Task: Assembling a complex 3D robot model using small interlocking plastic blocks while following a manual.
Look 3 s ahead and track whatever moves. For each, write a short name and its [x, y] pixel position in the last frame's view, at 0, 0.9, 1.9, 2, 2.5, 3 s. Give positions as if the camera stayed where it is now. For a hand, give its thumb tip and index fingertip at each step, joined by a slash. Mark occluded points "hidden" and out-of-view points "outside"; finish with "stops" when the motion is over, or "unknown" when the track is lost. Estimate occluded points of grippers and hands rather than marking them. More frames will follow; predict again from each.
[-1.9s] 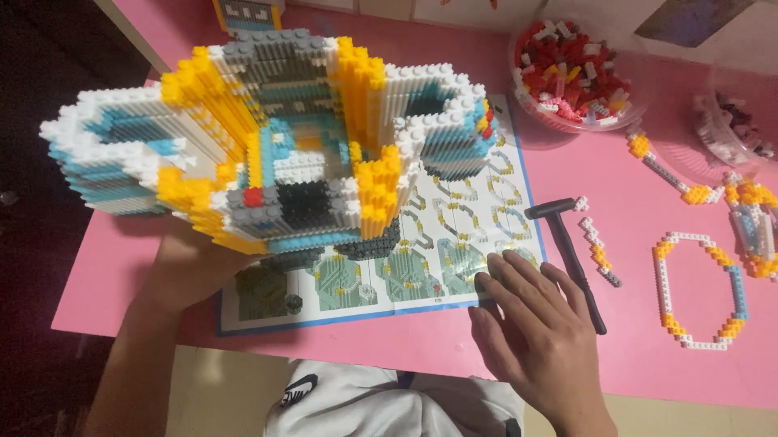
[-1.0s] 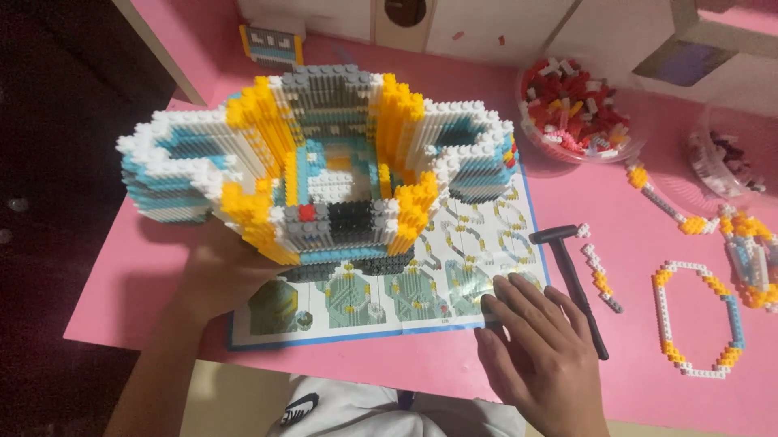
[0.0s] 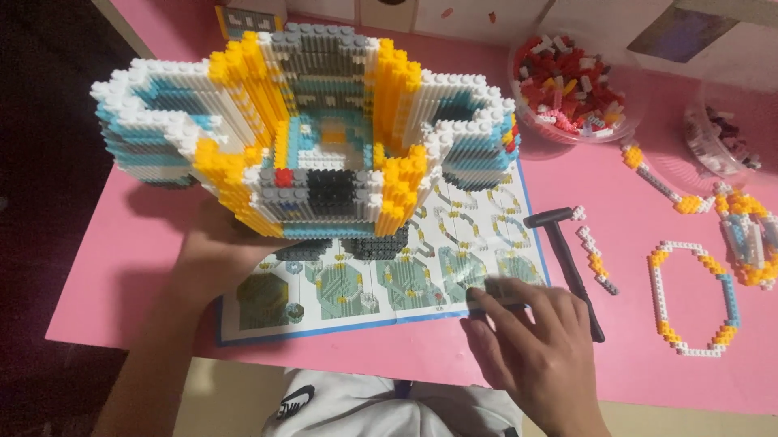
left hand: [305, 239]/[295, 191] [302, 241]/[287, 201] [298, 233]/[282, 197] [286, 226]/[277, 194] [266, 214]/[285, 191] [298, 238]/[281, 201]
right hand: [472, 325]/[474, 293] [430, 323]/[441, 270] [492, 321]/[481, 296] stops

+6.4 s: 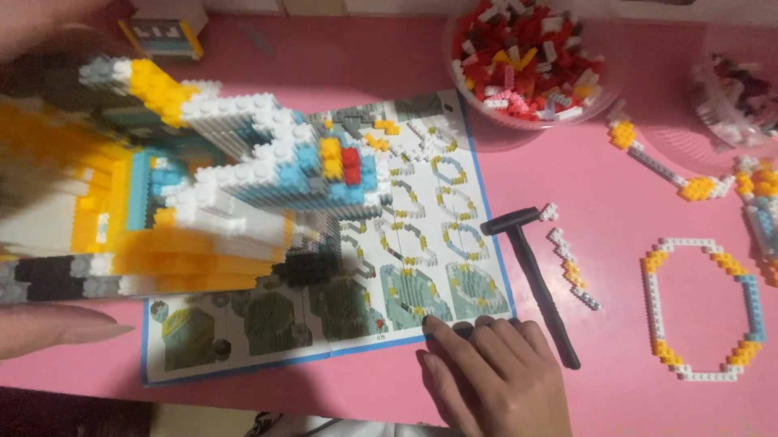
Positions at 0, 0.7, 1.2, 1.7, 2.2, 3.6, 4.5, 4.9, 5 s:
large white, yellow and blue block robot model: hidden hidden [187, 209] [164, 200] [164, 200] [100, 211] [95, 219] [157, 195] [138, 198]
right hand: [424, 352]/[429, 322] [426, 361]/[430, 333] [431, 371]/[429, 341] [433, 364]/[429, 336] [401, 347]/[398, 326] [152, 313]/[95, 185] [241, 353]/[213, 274] [124, 286]/[85, 279] [75, 290]/[46, 267]

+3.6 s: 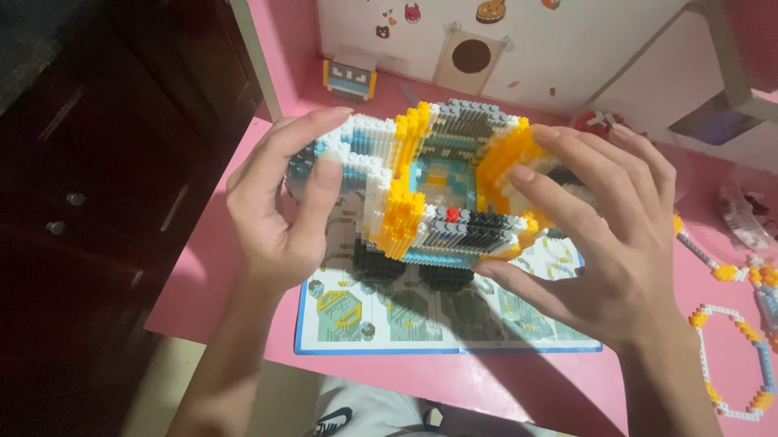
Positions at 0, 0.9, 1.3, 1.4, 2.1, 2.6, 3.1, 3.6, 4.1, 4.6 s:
left hand: [331, 158]/[340, 119] [232, 230]/[257, 149] [407, 296]/[361, 205] [412, 291]/[374, 188] [404, 266]/[392, 191] [405, 266]/[392, 192] [410, 266]/[402, 208] [411, 266]/[401, 220] [410, 276]/[408, 207] [374, 319]/[319, 199]
right hand: [473, 263]/[517, 176] [520, 302]/[652, 227] [463, 241]/[514, 225] [452, 235]/[494, 214] [467, 217]/[458, 199] [465, 217]/[461, 199] [449, 233]/[444, 219] [442, 237]/[453, 239] [445, 237]/[461, 246] [442, 227]/[462, 251]

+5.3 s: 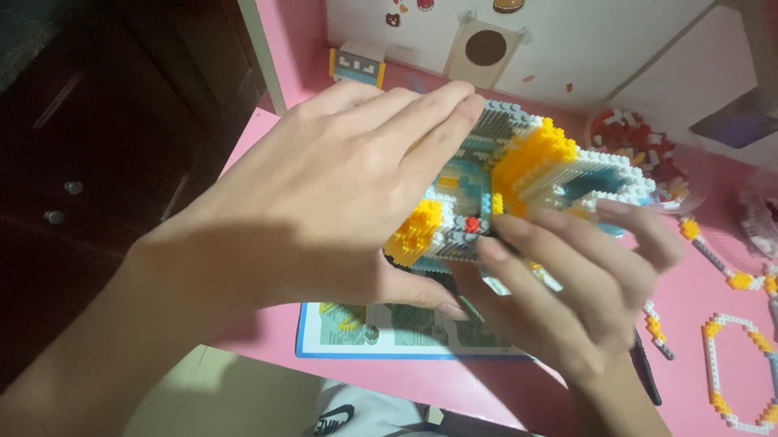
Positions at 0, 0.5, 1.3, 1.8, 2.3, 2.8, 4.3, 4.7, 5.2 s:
left hand: [457, 318]/[470, 100] [435, 306]/[471, 101] [432, 276]/[472, 99] [431, 274]/[473, 101] [436, 280]/[473, 100] [415, 276]/[475, 100] [473, 288]/[485, 88] [438, 292]/[474, 87] [432, 280]/[474, 88]
right hand: [462, 260]/[488, 244] [485, 269]/[538, 255] [487, 266]/[527, 248] [479, 256]/[530, 247] [481, 244]/[545, 230] [479, 227]/[471, 228] [565, 250]/[602, 149] [450, 284]/[507, 225] [469, 251]/[508, 229]

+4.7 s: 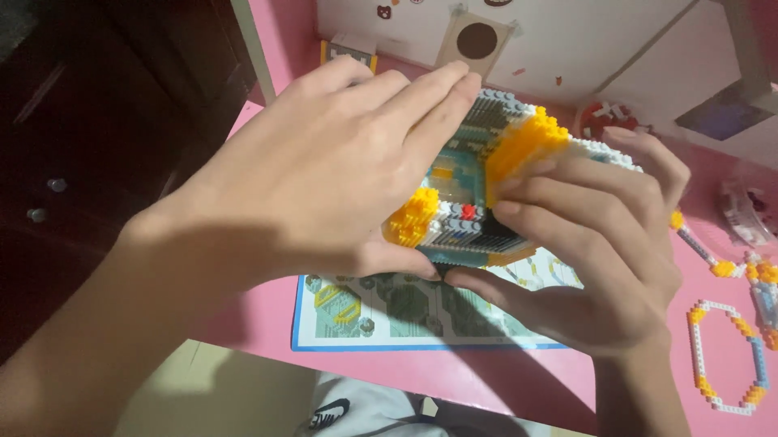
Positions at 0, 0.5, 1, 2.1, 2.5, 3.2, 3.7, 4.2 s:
left hand: [433, 277]/[468, 71] [427, 267]/[468, 72] [422, 268]/[470, 72] [442, 263]/[470, 75] [461, 283]/[468, 72] [451, 256]/[465, 74] [426, 264]/[408, 36] [399, 250]/[371, 158]
right hand: [446, 266]/[501, 207] [464, 235]/[502, 211] [448, 234]/[471, 200] [454, 242]/[484, 234] [510, 271]/[617, 203] [500, 248]/[551, 204] [495, 249]/[548, 212] [552, 220]/[603, 173]

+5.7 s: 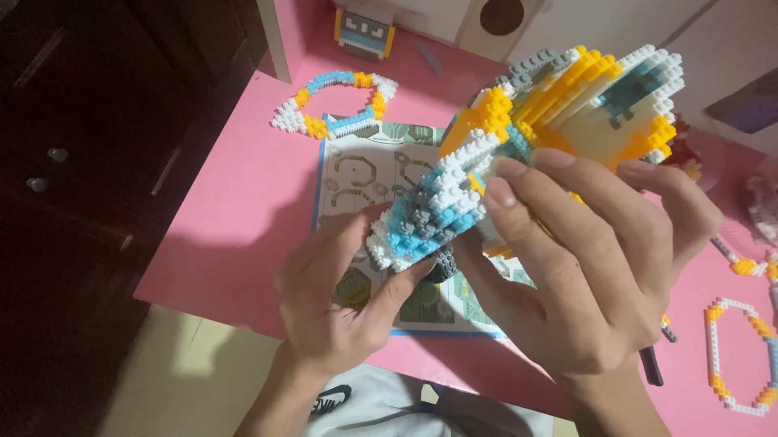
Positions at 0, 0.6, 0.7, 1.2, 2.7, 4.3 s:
large white, yellow and blue block robot model: [517, 152] [511, 153] [508, 152] [500, 139] [524, 168] [518, 170]
left hand: [418, 258]/[391, 215] [425, 264]/[380, 209] [429, 264]/[391, 209] [435, 260]/[398, 208] [480, 267]/[448, 200] [456, 257]/[447, 223]
right hand: [490, 202]/[493, 193] [459, 270]/[504, 195] [450, 296]/[484, 192] [458, 293]/[452, 190] [493, 275]/[558, 204] [588, 310]/[676, 180]

